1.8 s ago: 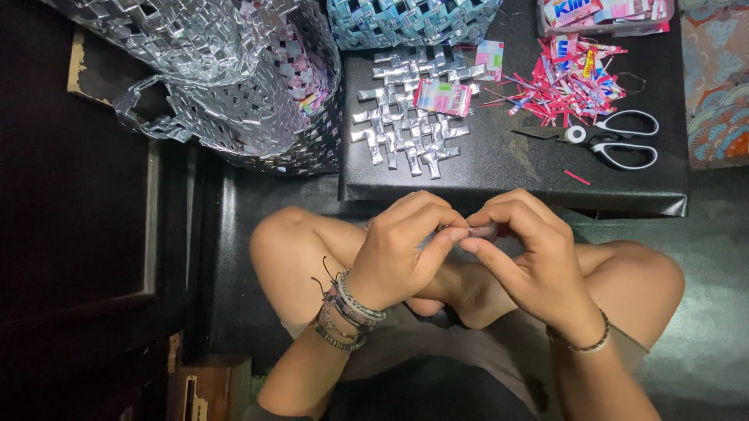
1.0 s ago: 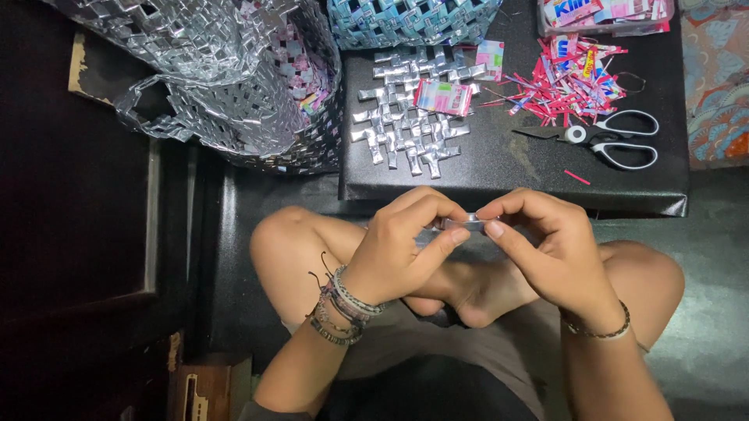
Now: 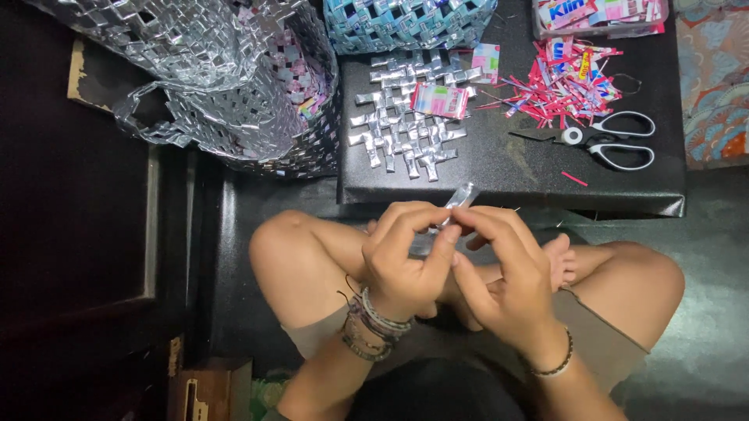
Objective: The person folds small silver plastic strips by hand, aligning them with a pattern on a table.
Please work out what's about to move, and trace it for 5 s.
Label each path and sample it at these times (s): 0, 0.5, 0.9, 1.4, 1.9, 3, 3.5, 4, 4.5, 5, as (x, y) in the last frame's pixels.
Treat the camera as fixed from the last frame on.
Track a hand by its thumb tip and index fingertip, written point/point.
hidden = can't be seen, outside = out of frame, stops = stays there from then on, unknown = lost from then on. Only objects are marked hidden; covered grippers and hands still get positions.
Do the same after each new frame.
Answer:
folded silver plastic strip: (454, 206) (468, 233) (482, 249) (475, 237) (487, 232) (463, 215) (477, 223) (478, 235) (485, 222) (475, 228)
left hand: (458, 220)/(451, 209) (462, 246)/(461, 216) (468, 261)/(476, 247) (464, 249)/(466, 230) (472, 237)/(474, 233) (468, 214)/(492, 208) (480, 218)/(507, 229) (452, 188)/(489, 199) (492, 222)/(518, 229) (469, 198)/(490, 213)
right hand: (448, 248)/(456, 208) (489, 252)/(493, 229) (493, 255)/(492, 248) (496, 254)/(507, 243) (490, 244)/(496, 237) (480, 241)/(489, 228) (485, 238)/(474, 254) (486, 250)/(478, 270) (501, 247)/(488, 262) (480, 237)/(473, 261)

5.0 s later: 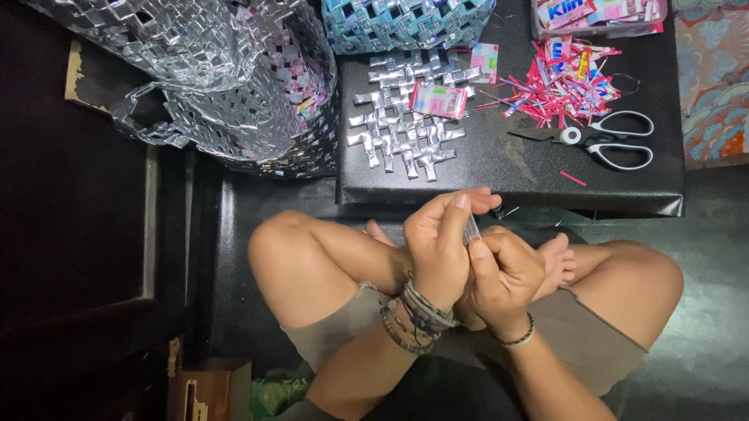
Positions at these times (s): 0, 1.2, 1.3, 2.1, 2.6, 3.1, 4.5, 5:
folded silver plastic strip: (470, 228) (482, 214) (483, 214) (460, 226) (453, 219) (455, 217) (458, 201) (459, 205)
left hand: (464, 197)/(485, 212) (471, 225)/(471, 237) (468, 229)/(470, 245) (446, 228)/(450, 227) (452, 211)/(478, 209) (447, 201)/(472, 225) (489, 217)/(490, 206) (460, 208)/(493, 192)
right hand: (475, 237)/(470, 261) (475, 219)/(479, 224) (471, 221)/(477, 232) (470, 232)/(467, 222) (471, 239)/(464, 230) (451, 229)/(442, 249) (460, 212)/(472, 243) (461, 223)/(453, 249)

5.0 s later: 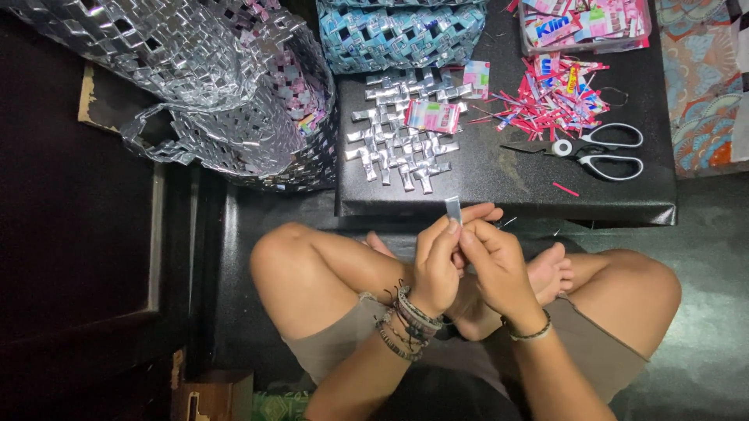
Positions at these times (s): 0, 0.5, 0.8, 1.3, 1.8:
folded silver plastic strip: (455, 215) (462, 236) (463, 235) (486, 240) (470, 232)
left hand: (456, 219)/(488, 203) (459, 206)/(495, 227) (421, 189)/(468, 207) (476, 236)/(477, 223) (455, 230)/(459, 219)
right hand: (458, 233)/(451, 259) (464, 245)/(463, 272) (478, 249)/(476, 276) (508, 234)/(496, 268) (482, 243)/(491, 231)

